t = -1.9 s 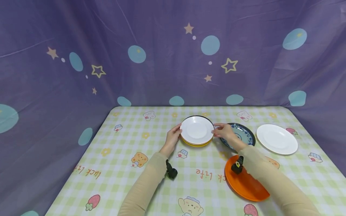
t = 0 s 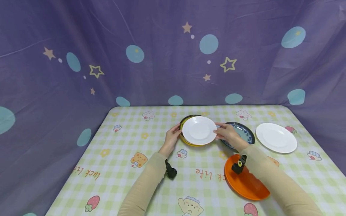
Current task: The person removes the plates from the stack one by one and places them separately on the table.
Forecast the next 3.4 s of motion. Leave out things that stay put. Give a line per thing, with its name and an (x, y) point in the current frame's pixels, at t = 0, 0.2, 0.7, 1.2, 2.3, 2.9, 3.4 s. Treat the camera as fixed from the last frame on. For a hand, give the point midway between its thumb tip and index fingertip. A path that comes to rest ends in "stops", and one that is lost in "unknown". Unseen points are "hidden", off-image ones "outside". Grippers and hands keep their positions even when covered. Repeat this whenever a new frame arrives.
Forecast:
white plate: (200, 130) (199, 130) (202, 130) (207, 131) (226, 135) (238, 139) (249, 144)
right hand: (210, 128) (210, 127) (213, 127) (219, 127) (239, 130) (251, 135) (263, 141)

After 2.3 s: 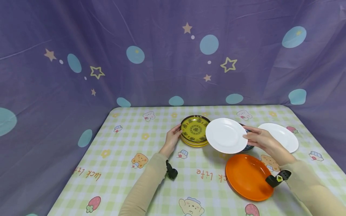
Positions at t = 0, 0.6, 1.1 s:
white plate: (227, 136) (239, 139) (250, 145)
right hand: (240, 131) (252, 135) (265, 141)

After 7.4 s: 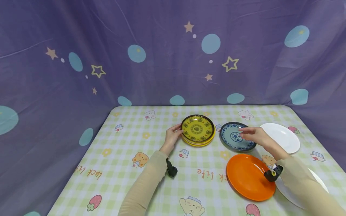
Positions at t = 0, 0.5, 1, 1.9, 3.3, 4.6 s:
olive green patterned plate: (197, 128) (197, 128) (197, 128) (195, 129) (177, 125) (163, 128)
left hand: (178, 127) (178, 128) (178, 128) (175, 127) (157, 125) (144, 129)
right hand: (236, 132) (220, 130) (213, 128) (209, 129) stops

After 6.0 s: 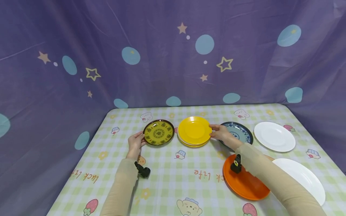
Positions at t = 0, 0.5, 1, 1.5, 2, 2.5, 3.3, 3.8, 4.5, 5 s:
left hand: (140, 133) (139, 132) (149, 127) (160, 128) (168, 129) (172, 128) stops

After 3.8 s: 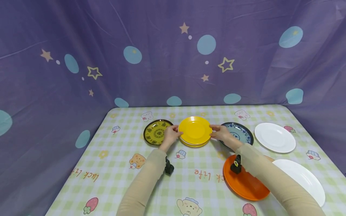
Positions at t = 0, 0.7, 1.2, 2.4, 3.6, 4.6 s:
yellow plate: (195, 130) (195, 129) (194, 130) (191, 128) (176, 126) (156, 125)
left hand: (177, 129) (176, 129) (175, 129) (172, 128) (157, 126) (137, 127)

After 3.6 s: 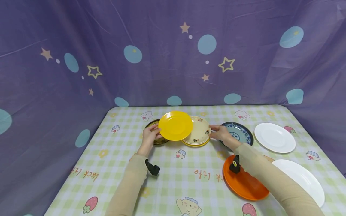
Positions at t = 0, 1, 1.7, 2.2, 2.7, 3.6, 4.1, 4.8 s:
yellow plate: (176, 125) (156, 125) (146, 126) (139, 127) (132, 129) (127, 134) stops
left hand: (157, 126) (137, 127) (126, 130) (119, 132) (113, 134) (107, 139) stops

